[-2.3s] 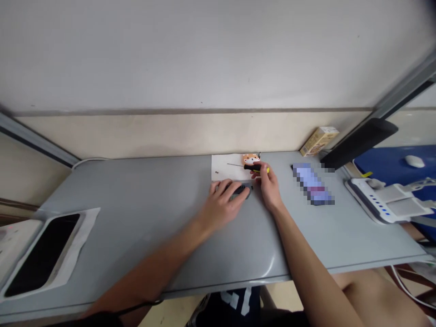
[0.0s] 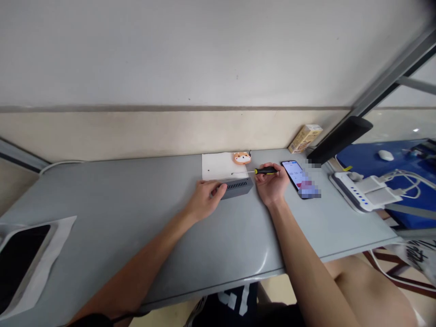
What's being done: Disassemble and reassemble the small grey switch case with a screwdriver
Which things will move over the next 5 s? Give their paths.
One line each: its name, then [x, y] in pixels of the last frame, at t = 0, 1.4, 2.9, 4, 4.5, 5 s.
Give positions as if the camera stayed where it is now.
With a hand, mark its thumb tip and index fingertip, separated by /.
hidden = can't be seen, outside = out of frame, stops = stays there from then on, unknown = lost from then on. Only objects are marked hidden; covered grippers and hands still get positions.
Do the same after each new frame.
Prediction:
black and yellow screwdriver: [263, 171] [255, 174] [256, 173] [256, 173] [256, 171] [234, 172]
left hand: [226, 185]/[224, 197] [224, 193]/[224, 184] [225, 193]/[225, 183] [224, 192]/[224, 188] stops
right hand: [273, 166]/[269, 167] [268, 165]/[263, 169] [266, 165]/[261, 168] [268, 164]/[260, 167] [267, 163]/[260, 166] [247, 166]/[237, 169]

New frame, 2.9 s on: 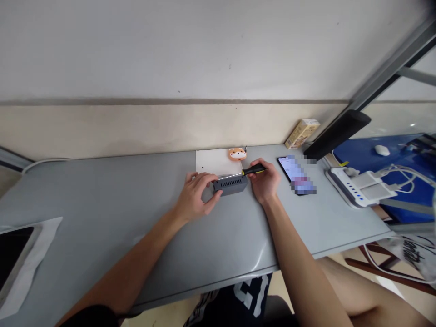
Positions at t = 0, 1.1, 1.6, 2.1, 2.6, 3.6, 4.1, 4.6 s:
black and yellow screwdriver: [251, 170] [250, 170] [250, 168] [227, 169] [228, 167] [262, 171] stops
grey switch case body with circuit board: [230, 186] [230, 185] [230, 185] [228, 186] [225, 188] [219, 187] stops
left hand: [218, 191]/[218, 181] [217, 190]/[217, 185] [218, 191]/[220, 184] [217, 193]/[218, 186] [211, 194]/[213, 187] [214, 192]/[224, 183] [218, 192]/[228, 182] [218, 191]/[230, 181]
right hand: [261, 161]/[256, 165] [262, 161]/[255, 164] [262, 159]/[255, 162] [241, 163]/[231, 165] [240, 163]/[230, 165] [277, 154]/[269, 167] [273, 156]/[269, 167] [272, 158]/[270, 167]

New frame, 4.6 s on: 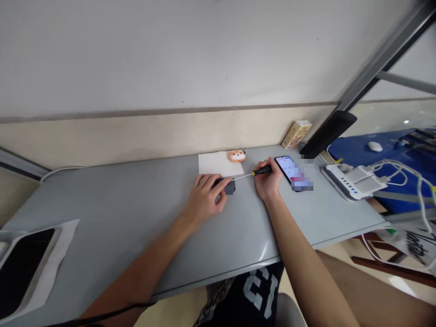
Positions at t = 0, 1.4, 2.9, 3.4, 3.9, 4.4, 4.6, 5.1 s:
black and yellow screwdriver: [260, 171] [266, 185] [242, 194] [242, 194] [258, 182] [263, 176] [261, 178] [260, 179]
grey switch case body with circuit board: [223, 186] [228, 189] stops
left hand: [221, 190]/[231, 180] [220, 182]/[218, 179] [217, 185]/[224, 182] [218, 187]/[226, 187] [228, 199]/[229, 198] [212, 172]/[212, 172] [209, 169]/[207, 170] [201, 167]/[203, 170]
right hand: [269, 158]/[267, 166] [274, 168]/[274, 185] [246, 179]/[251, 194] [247, 175]/[252, 190] [266, 164]/[265, 178] [274, 165]/[269, 171] [270, 165]/[267, 173] [269, 166]/[265, 174]

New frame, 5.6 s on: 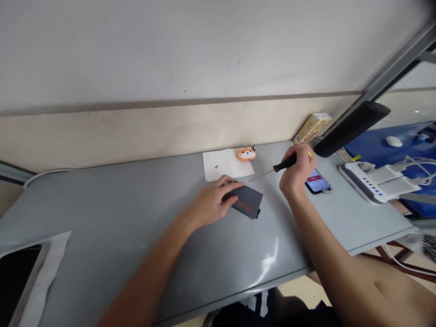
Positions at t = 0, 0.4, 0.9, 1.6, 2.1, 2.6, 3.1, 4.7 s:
black and yellow screwdriver: [283, 164] [266, 184] [265, 191] [266, 187] [266, 186] [272, 180] [278, 176] [285, 174]
grey switch case body with circuit board: [244, 201] [231, 209] [232, 209] [234, 211] [235, 211] [236, 210] [242, 208] [239, 203]
grey switch cover with red logo: [245, 198] [233, 207] [234, 207] [236, 210] [237, 210] [237, 208] [242, 206] [239, 200]
left hand: [236, 197]/[245, 187] [228, 186]/[241, 190] [228, 187]/[239, 191] [241, 195]/[247, 196] [249, 207]/[250, 204] [251, 206]/[249, 207] [255, 199]/[251, 201] [233, 190]/[234, 178]
right hand: [297, 150]/[294, 163] [274, 165]/[279, 181] [262, 172]/[272, 186] [263, 168]/[271, 181] [263, 166]/[270, 179] unknown

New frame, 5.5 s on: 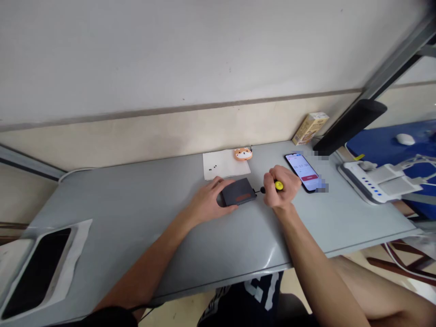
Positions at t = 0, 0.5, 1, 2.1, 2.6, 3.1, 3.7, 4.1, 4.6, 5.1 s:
black and yellow screwdriver: [266, 189] [276, 187] [248, 197] [275, 185] [268, 179] [270, 177] [274, 180] [277, 178] [286, 173] [284, 173]
grey switch cover with red logo: [238, 191] [239, 191] [243, 189] [268, 182] stops
left hand: [235, 207]/[235, 181] [236, 206]/[234, 179] [237, 209]/[235, 182] [226, 191]/[231, 180] [237, 194]/[236, 193] [234, 192]/[236, 191] [248, 197]/[247, 192] [245, 194]/[244, 195] [227, 175]/[227, 177] [230, 167]/[228, 169]
right hand: [266, 176]/[277, 190] [289, 172]/[286, 189] [255, 182]/[257, 197] [281, 168]/[286, 183] [284, 161]/[277, 175] [284, 161]/[279, 174] [287, 162]/[286, 175] [289, 161]/[287, 174] [302, 160]/[293, 166] [300, 159]/[292, 168]

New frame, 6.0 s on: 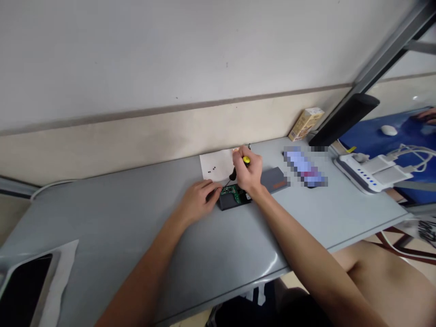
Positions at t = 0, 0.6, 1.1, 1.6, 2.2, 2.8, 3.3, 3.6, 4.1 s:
black and yellow screwdriver: [234, 173] [236, 175] [237, 178] [237, 178] [229, 165] [236, 164] [239, 163] [232, 164] [238, 164]
right hand: [237, 152]/[244, 166] [241, 155]/[248, 170] [242, 158]/[249, 173] [242, 159]/[249, 175] [234, 150]/[224, 152] [241, 145]/[238, 152] [245, 142]/[238, 150] [241, 146]/[233, 155] [243, 143]/[242, 151]

